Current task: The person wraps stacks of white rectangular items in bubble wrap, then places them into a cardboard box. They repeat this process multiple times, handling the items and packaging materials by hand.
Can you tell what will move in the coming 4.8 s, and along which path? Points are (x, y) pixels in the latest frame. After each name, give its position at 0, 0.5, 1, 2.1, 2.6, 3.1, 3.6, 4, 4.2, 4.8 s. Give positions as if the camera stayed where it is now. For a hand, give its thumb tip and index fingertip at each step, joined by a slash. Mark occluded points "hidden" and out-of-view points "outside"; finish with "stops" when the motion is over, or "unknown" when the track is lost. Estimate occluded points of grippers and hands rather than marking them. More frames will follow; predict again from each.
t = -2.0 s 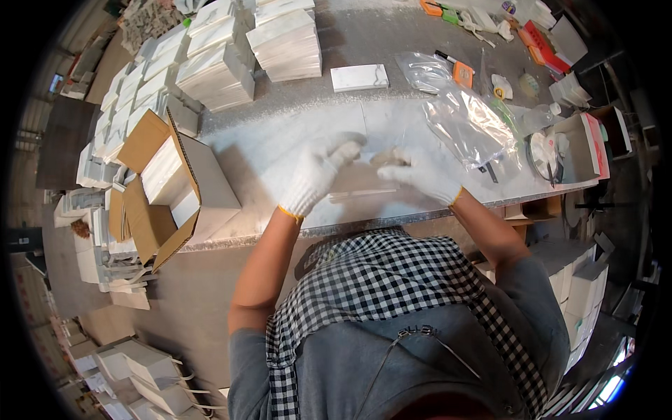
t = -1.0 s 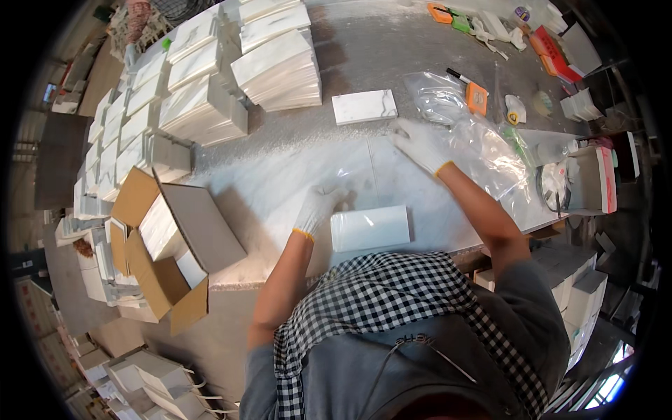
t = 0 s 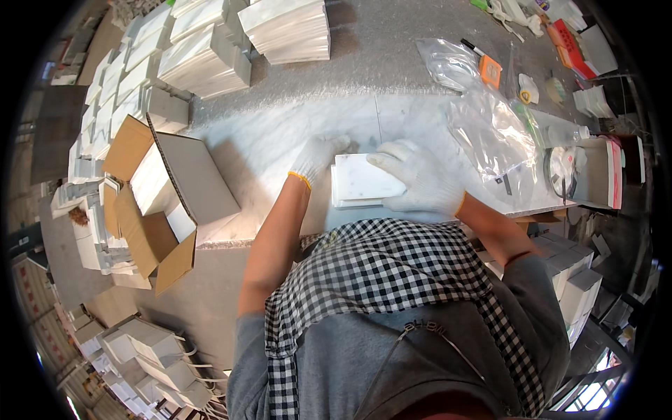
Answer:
small stack of white marble tiles: (372, 176) (369, 182) (374, 181) (370, 181) (373, 182) (387, 178) (378, 181) (379, 172) (375, 170) hidden
bundle of wrapped white tiles: (368, 202) (368, 202) (368, 202) (368, 202) (368, 202) (368, 202) (368, 202) (380, 186) (377, 179) (377, 191)
clear plastic wrapping sheet: (362, 147) (364, 147) (372, 145) (380, 185) (377, 184) (389, 181) (385, 181) hidden hidden hidden
left hand: (349, 137)/(354, 140) (346, 135)/(352, 137) (345, 145)/(352, 147) (364, 187)/(354, 153) (363, 205)/(371, 164) (362, 197)/(386, 169) (366, 212)/(390, 185) (364, 172)/(337, 148) (367, 173)/(338, 143) (368, 203)/(340, 171)
right hand: (393, 199)/(374, 158) (384, 182)/(382, 135) (400, 136)/(392, 130) (402, 201)/(395, 195) (403, 209)/(398, 201) (414, 207)/(410, 199) (426, 201)/(427, 182) (407, 168)/(400, 158) (407, 168)/(398, 163) (411, 200)/(401, 164)

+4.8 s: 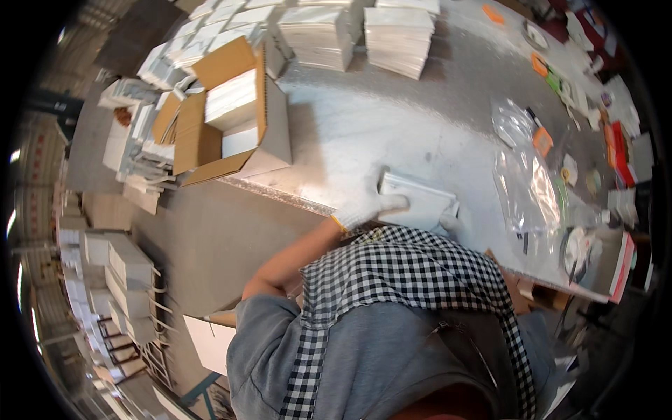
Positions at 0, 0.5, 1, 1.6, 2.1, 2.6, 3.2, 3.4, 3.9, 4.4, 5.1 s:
bundle of wrapped white tiles: (417, 202) (421, 180) (420, 180) (418, 176) (332, 164) (205, 119) (220, 128) (226, 130) (220, 130) (220, 114) (220, 114)
left hand: (408, 203)/(393, 172) (398, 208)/(385, 142) (405, 212)/(397, 150) (400, 198)/(400, 143) (312, 220)/(288, 99) (191, 152)/(203, 98) (224, 161)/(215, 114) (229, 161)/(215, 114) (227, 152)/(223, 125) (209, 196)/(212, 156) (229, 151)/(211, 125)
right hand: (444, 218)/(445, 188) (433, 219)/(454, 168) (423, 221)/(457, 168) (441, 211)/(454, 157) (399, 222)/(408, 117) (230, 137)/(234, 76) (253, 147)/(243, 98) (266, 150)/(247, 103) (247, 158)/(245, 124) (256, 187)/(251, 151) (228, 173)/(218, 148)

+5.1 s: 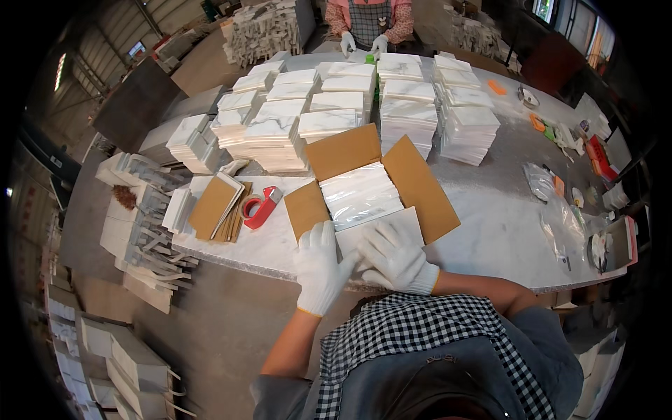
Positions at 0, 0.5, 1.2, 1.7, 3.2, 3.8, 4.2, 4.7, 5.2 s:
white cardboard box: (368, 208) (368, 205) (370, 216) (370, 218) (372, 216) (378, 214) (379, 216) (371, 217) (367, 216)
left hand: (358, 255)/(331, 225) (364, 256)/(334, 225) (368, 160)/(364, 158) (375, 182)/(367, 180) (324, 226)/(324, 215) (360, 210)/(348, 184) (360, 209)/(348, 184) (361, 205)/(337, 177) (342, 176)/(316, 163)
right hand: (369, 279)/(361, 253) (360, 278)/(360, 229) (359, 272)/(359, 225) (362, 240)/(370, 204) (360, 233)/(368, 195) (418, 218)/(409, 197) (415, 191)/(406, 183) (376, 203)/(381, 176) (389, 229)/(391, 207)

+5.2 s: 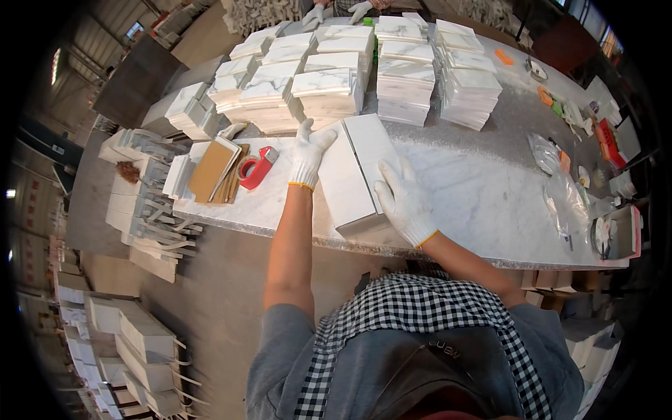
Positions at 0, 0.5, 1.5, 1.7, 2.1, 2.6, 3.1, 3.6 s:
white cardboard box: (359, 173) (380, 173) (389, 183) (390, 181) (390, 180) (380, 180) (384, 181) (386, 179)
red tape dispenser: (257, 168) (257, 168) (257, 168) (257, 168) (257, 168) (257, 168) (264, 164) (342, 139)
left hand: (334, 133)/(310, 122) (332, 163)/(316, 171) (354, 171)/(329, 167) (351, 159)/(340, 160) (355, 161)/(347, 160) (329, 152)/(324, 149) (267, 168)/(259, 164) (331, 115)/(333, 131)
right hand: (379, 186)/(383, 164) (409, 164)/(396, 150) (354, 150)/(354, 144) (359, 148)/(357, 141) (356, 205)/(360, 169) (364, 218)/(362, 168) (357, 215)/(355, 172) (353, 214)/(355, 175)

